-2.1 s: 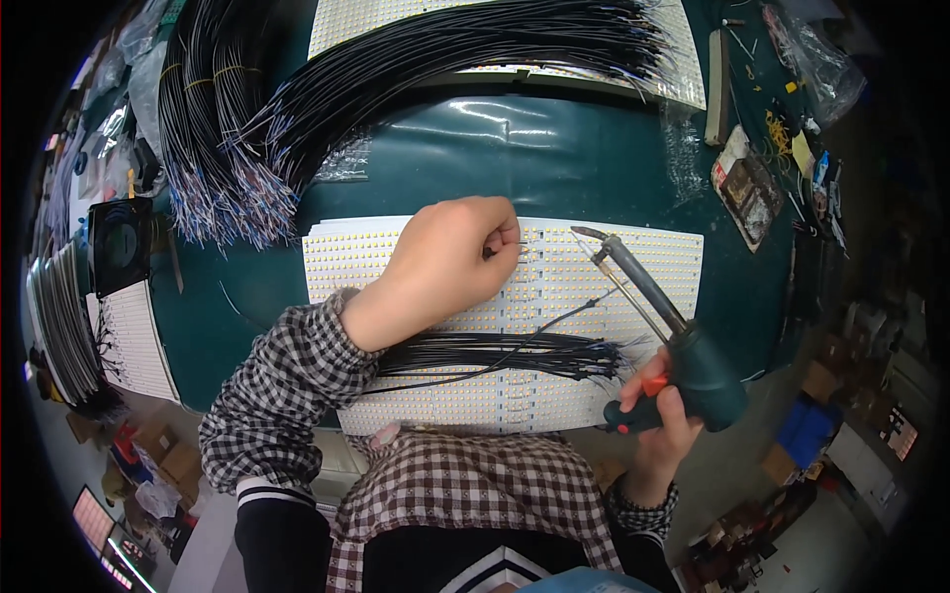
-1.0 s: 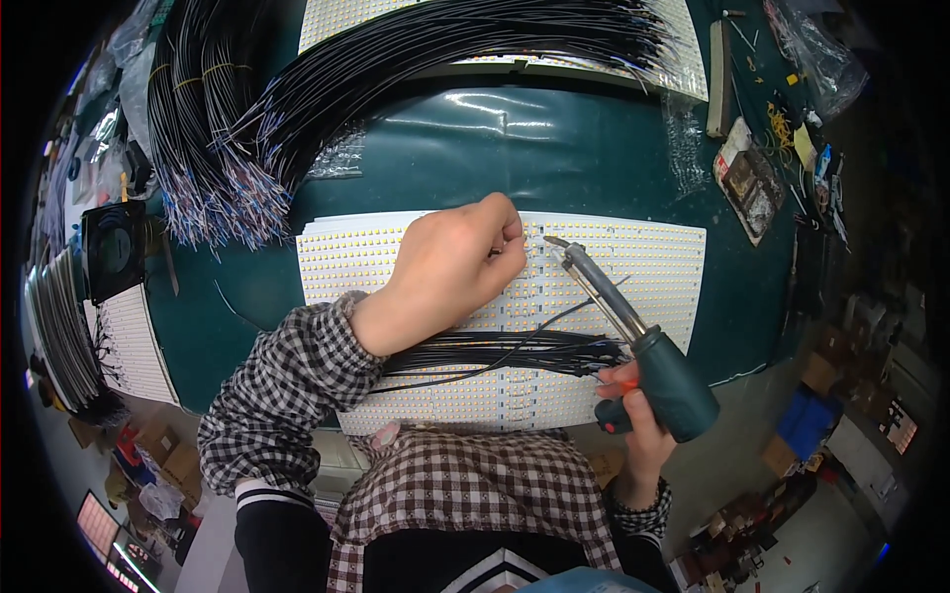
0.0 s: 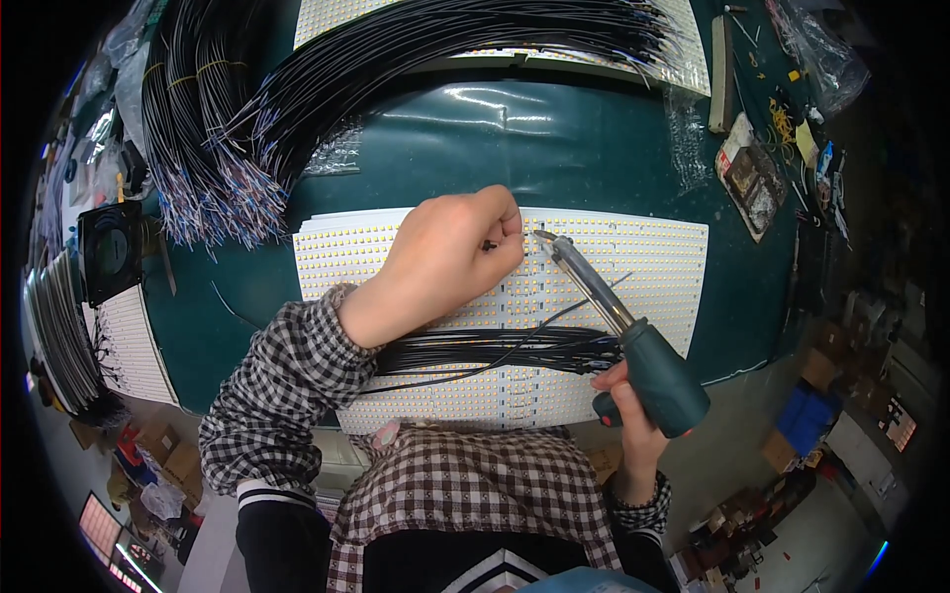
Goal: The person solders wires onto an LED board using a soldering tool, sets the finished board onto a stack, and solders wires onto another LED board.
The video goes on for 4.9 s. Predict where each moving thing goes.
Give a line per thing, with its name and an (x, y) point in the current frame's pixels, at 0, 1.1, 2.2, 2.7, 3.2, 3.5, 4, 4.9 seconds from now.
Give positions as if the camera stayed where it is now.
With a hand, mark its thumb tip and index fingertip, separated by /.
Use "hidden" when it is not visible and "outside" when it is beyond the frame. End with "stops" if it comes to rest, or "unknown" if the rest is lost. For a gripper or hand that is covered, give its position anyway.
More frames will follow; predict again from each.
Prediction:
green soldering gun: (643, 344) (646, 343) (665, 344) (649, 345) (642, 341) stops
black lead wire: (488, 245) (487, 245) (486, 235) (485, 232) (486, 230) stops
right hand: (616, 383)/(615, 374) (619, 384)/(615, 375) (641, 383)/(643, 345) (616, 386)/(628, 353) (614, 384)/(613, 370) stops

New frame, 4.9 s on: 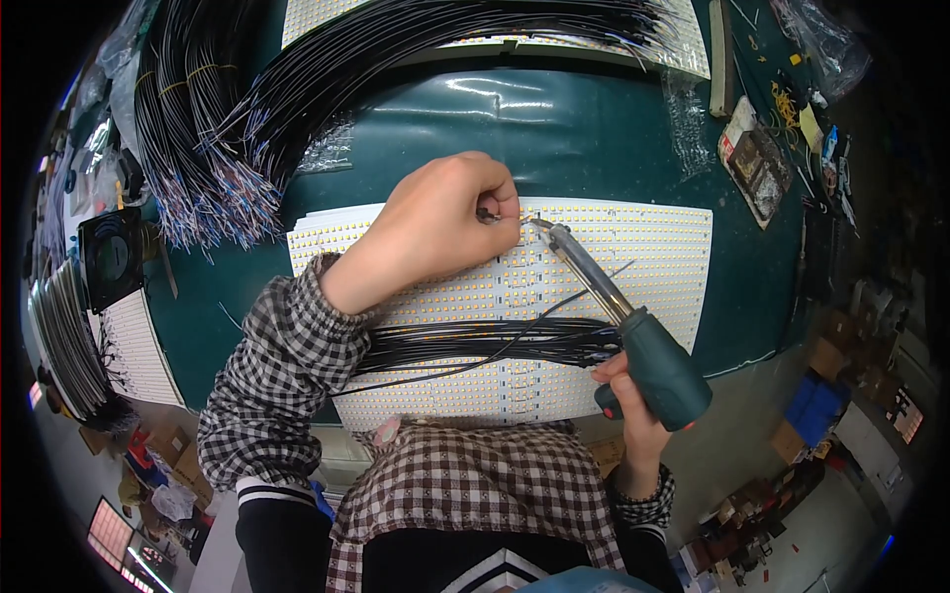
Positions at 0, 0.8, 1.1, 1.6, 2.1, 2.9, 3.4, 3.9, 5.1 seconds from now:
green soldering gun: (643, 332) (655, 336) (704, 350) (720, 354) (715, 350) (682, 349) (651, 352) (641, 350) (639, 351)
black lead wire: (484, 215) (483, 214) (377, 263) stops
black lead wire: (505, 345) (505, 345) (505, 345) (449, 304) (496, 240) (486, 253) stops
left hand: (505, 223)/(499, 217) (505, 222)/(499, 218) (514, 277)/(511, 239) (429, 320)/(426, 314) (493, 247)/(487, 239) (503, 250)/(495, 244) stops
right hand: (616, 375)/(616, 362) (624, 379)/(618, 369) (682, 395)/(677, 342) (704, 397)/(693, 342) (698, 396)/(688, 340) (665, 393)/(660, 344) (625, 395)/(619, 376) (608, 392)/(610, 380) (605, 392)/(605, 384)

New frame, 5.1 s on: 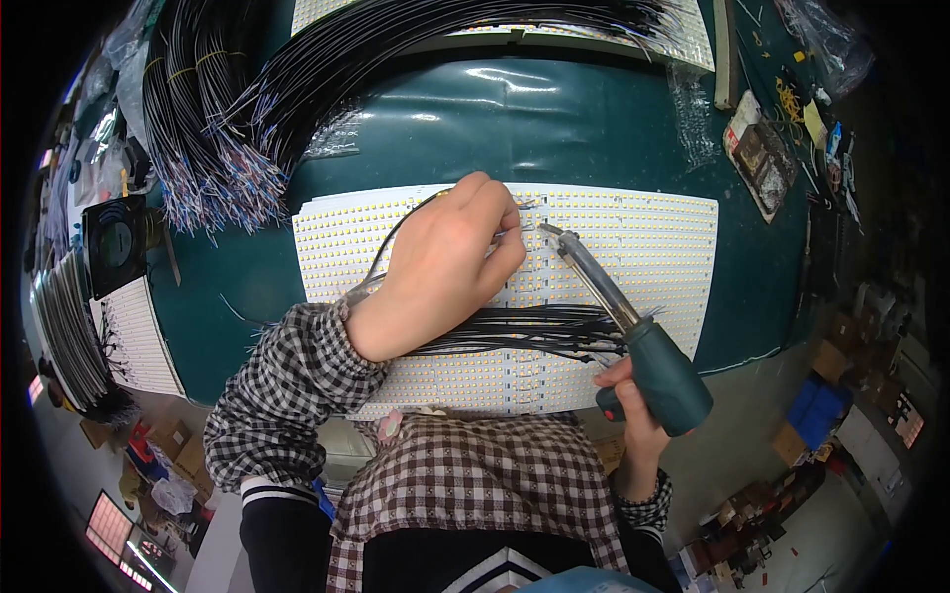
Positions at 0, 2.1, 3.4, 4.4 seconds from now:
green soldering gun: (646, 341) (647, 342) (698, 340) (751, 332)
black lead wire: (497, 237) (360, 267) (382, 286) (382, 286)
black lead wire: hidden hidden (492, 280) (399, 286)
left hand: (510, 235)/(502, 226) (513, 228)/(504, 217) (477, 296)/(470, 285) outside
right hand: (611, 383)/(611, 375) (619, 381)/(614, 373) (680, 398)/(680, 347) (749, 377)/(743, 338)

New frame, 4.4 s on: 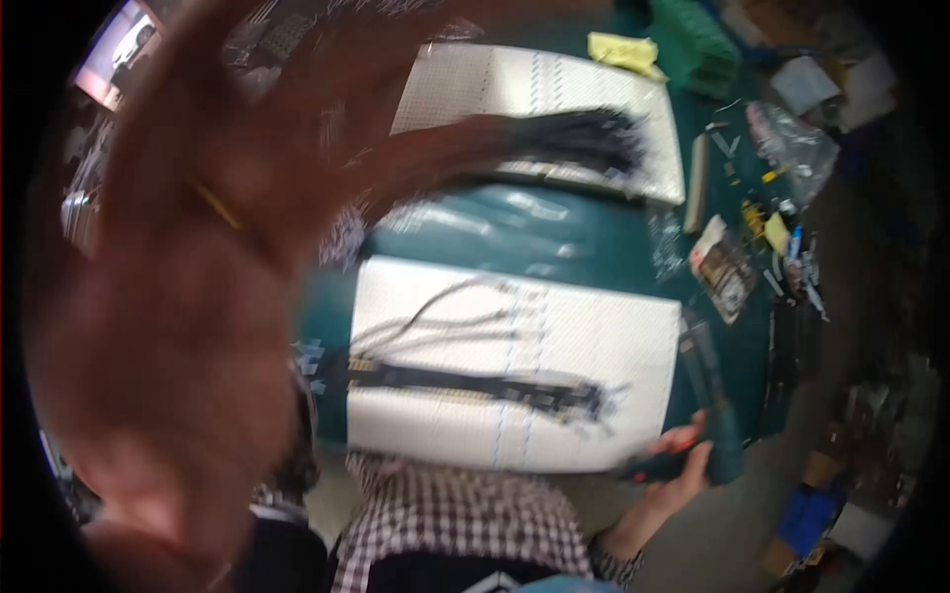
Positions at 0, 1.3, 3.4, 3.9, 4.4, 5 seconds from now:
green soldering gun: (717, 418) (747, 391) (741, 365) stops
left hand: (364, 480)/(381, 381) (347, 445)/(352, 368) unknown
right hand: (710, 440)/(704, 412) (752, 403)/(733, 382) unknown

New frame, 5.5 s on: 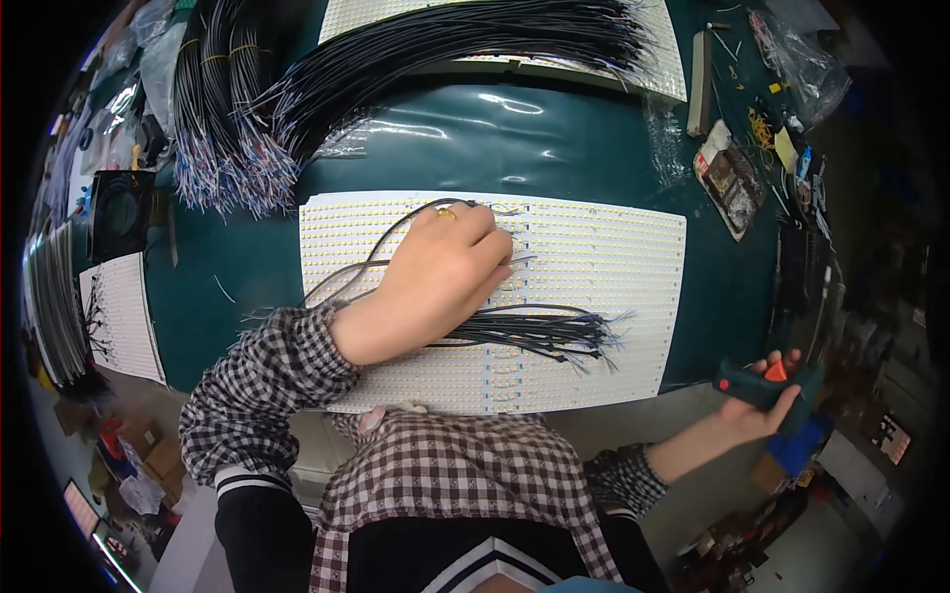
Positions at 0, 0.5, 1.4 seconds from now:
green soldering gun: (803, 374) (771, 361) (657, 348)
black lead wire: (512, 261) (506, 253) (488, 262)
right hand: (793, 378)/(793, 359) (761, 397)/(763, 348) (641, 395)/(638, 352)

